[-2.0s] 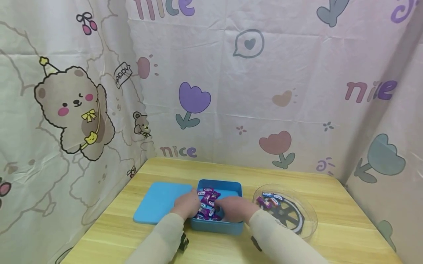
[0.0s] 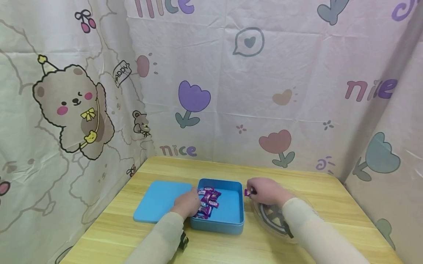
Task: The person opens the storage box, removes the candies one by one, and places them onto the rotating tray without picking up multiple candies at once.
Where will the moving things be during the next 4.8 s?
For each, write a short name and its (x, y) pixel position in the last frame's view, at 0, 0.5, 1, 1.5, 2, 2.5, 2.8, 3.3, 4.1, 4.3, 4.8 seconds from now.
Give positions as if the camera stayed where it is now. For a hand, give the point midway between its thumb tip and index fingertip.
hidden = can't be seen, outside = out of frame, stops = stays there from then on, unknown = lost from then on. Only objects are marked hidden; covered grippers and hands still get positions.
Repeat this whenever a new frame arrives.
purple wrapped candy: (249, 192) (271, 190) (286, 195) (289, 197) (291, 199) stops
right hand: (246, 197) (271, 194) (287, 199) (291, 200) (277, 195) (238, 198) (219, 206) (200, 217) (197, 216) (196, 216) (203, 217)

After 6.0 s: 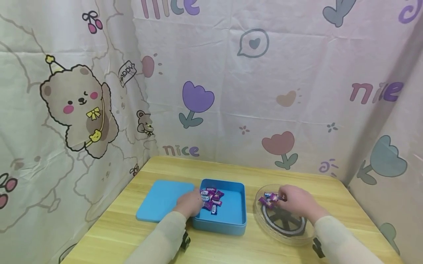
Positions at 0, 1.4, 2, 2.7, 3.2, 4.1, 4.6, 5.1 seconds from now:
purple wrapped candy: (282, 197) (288, 205) (294, 209) stops
blue and white wrapped candy: (214, 209) (214, 209) (214, 209) (214, 209) (215, 209) (215, 209) (217, 210) (223, 204)
right hand: (277, 205) (284, 209) (243, 208) (227, 220) (211, 215) (210, 215) (212, 214) (219, 206)

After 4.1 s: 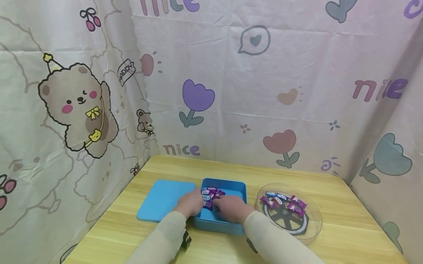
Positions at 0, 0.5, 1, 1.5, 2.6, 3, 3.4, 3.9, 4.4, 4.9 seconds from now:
blue and white wrapped candy: (216, 208) (219, 210) (225, 203) (253, 197) (261, 207) (261, 208) (263, 209) stops
right hand: (211, 215) (214, 214) (221, 206) (250, 200) (259, 209) (256, 205) (241, 200) (215, 203) (200, 207) (199, 211)

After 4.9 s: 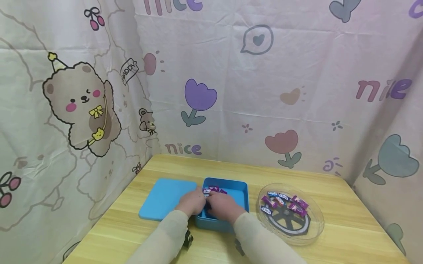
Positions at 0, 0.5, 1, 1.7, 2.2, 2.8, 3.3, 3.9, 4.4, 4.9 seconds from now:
purple wrapped candy: (208, 204) (211, 207) (221, 199) (271, 200) (281, 207) hidden hidden (283, 210) stops
right hand: (201, 210) (207, 212) (218, 204) (268, 203) (282, 211) (266, 206) (235, 201) (219, 206) (218, 208) (216, 211)

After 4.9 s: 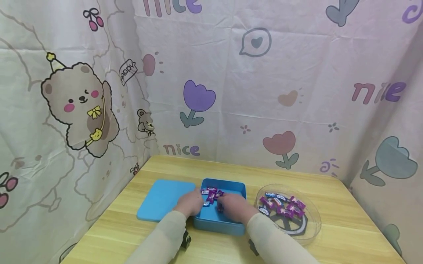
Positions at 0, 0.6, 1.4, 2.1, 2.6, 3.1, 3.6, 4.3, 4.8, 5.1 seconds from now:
purple wrapped candy with white label: (221, 208) (227, 206) (273, 209) (276, 215) stops
purple wrapped candy: (219, 194) (219, 194) (219, 194) (219, 194) (219, 194) (219, 194) (218, 194) (221, 202) (224, 209) (232, 201)
right hand: (215, 211) (222, 209) (270, 212) (270, 215) (248, 204) (224, 198) (214, 202) (216, 208) (221, 209) (228, 204)

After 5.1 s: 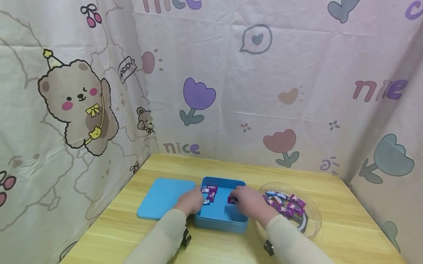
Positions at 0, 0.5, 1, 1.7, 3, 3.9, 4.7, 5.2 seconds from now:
purple wrapped candy: (232, 199) (266, 207) (272, 217) hidden (274, 220) stops
blue and white wrapped candy: (206, 202) (206, 202) (206, 202) (206, 202) (207, 203) (224, 202) (284, 217) (286, 225)
right hand: (229, 203) (261, 208) (268, 221) (258, 211) (202, 209) (219, 207) (281, 219) (284, 226)

